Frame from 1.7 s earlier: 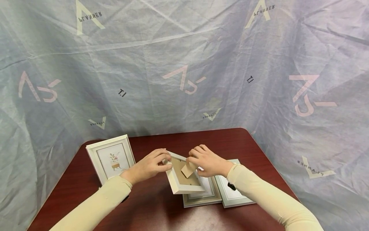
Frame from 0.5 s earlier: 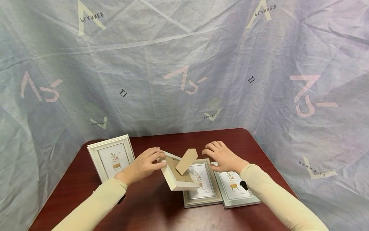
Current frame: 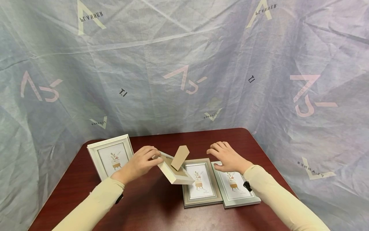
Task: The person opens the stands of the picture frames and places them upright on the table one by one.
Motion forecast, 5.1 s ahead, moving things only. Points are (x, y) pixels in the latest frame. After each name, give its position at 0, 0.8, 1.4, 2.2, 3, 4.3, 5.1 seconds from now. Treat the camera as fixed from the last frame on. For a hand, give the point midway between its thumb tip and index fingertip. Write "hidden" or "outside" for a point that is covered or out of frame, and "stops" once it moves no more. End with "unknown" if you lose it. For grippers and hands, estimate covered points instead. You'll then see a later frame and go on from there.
cream wooden picture frame: (172, 168) (169, 167) (167, 165) (170, 162) (167, 158) (156, 156) (156, 156)
left hand: (161, 160) (163, 154) (164, 149) (166, 146) (162, 142) (153, 139) (154, 138)
right hand: (212, 159) (207, 160) (201, 164) (189, 162) (183, 157) (172, 154) (172, 154)

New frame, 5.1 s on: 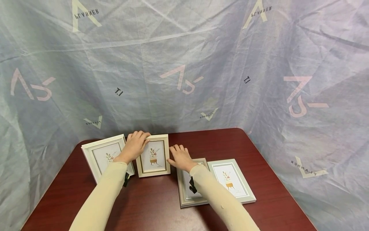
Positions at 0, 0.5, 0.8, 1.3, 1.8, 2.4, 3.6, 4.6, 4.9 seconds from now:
silver-grey picture frame: (193, 182) (193, 182) (193, 182) (193, 182) (193, 182) (193, 182) (195, 179) (197, 175) (200, 173)
left hand: (150, 138) (150, 138) (151, 138) (161, 141) (173, 156) (179, 172) (176, 172) (170, 163) (168, 158)
right hand: (168, 154) (168, 154) (169, 155) (184, 155) (191, 160) (192, 163) (194, 159) (198, 151) (198, 148)

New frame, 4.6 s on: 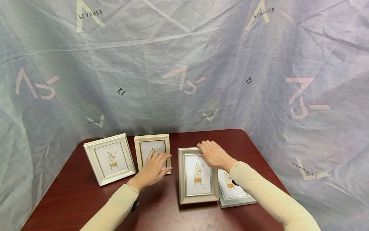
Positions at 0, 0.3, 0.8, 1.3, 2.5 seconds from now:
silver-grey picture frame: (198, 175) (200, 173) (201, 165) (198, 161) (200, 161)
right hand: (199, 151) (199, 148) (201, 149) (200, 148) (206, 148)

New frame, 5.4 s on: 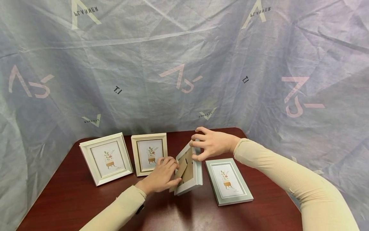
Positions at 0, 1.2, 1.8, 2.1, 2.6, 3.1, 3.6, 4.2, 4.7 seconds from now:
silver-grey picture frame: (189, 169) (187, 170) (189, 169) (192, 167) (194, 163) (194, 158) (192, 156) (191, 157) (189, 160)
left hand: (180, 175) (174, 174) (173, 170) (170, 167) (166, 162) (164, 159) (173, 158) stops
right hand: (194, 154) (193, 155) (194, 152) (196, 150) (198, 146) (199, 142) (197, 140) (195, 140) (193, 141)

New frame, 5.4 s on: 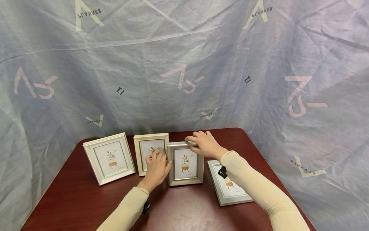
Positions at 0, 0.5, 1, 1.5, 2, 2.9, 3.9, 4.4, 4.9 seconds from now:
left hand: (169, 160) (168, 159) (169, 159) (168, 160) (175, 165) (200, 189) (205, 196) (204, 195) (203, 192)
right hand: (188, 145) (187, 144) (187, 144) (198, 142) (211, 149) (230, 160) (230, 162) (230, 162) (236, 156)

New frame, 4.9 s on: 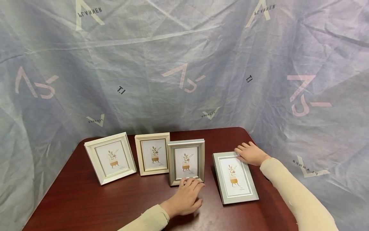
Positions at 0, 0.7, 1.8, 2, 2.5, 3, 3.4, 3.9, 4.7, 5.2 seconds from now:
pale green picture frame: (234, 176) (236, 177) (235, 169) (232, 168) (224, 161) (214, 158) (212, 160) (211, 160) (215, 164) (216, 163)
left hand: (204, 193) (202, 192) (201, 169) (201, 166) (198, 159) (196, 160) (195, 161) (195, 161) (195, 165) (196, 166)
right hand: (238, 156) (240, 153) (242, 144) (240, 141) (234, 135) (228, 134) stops

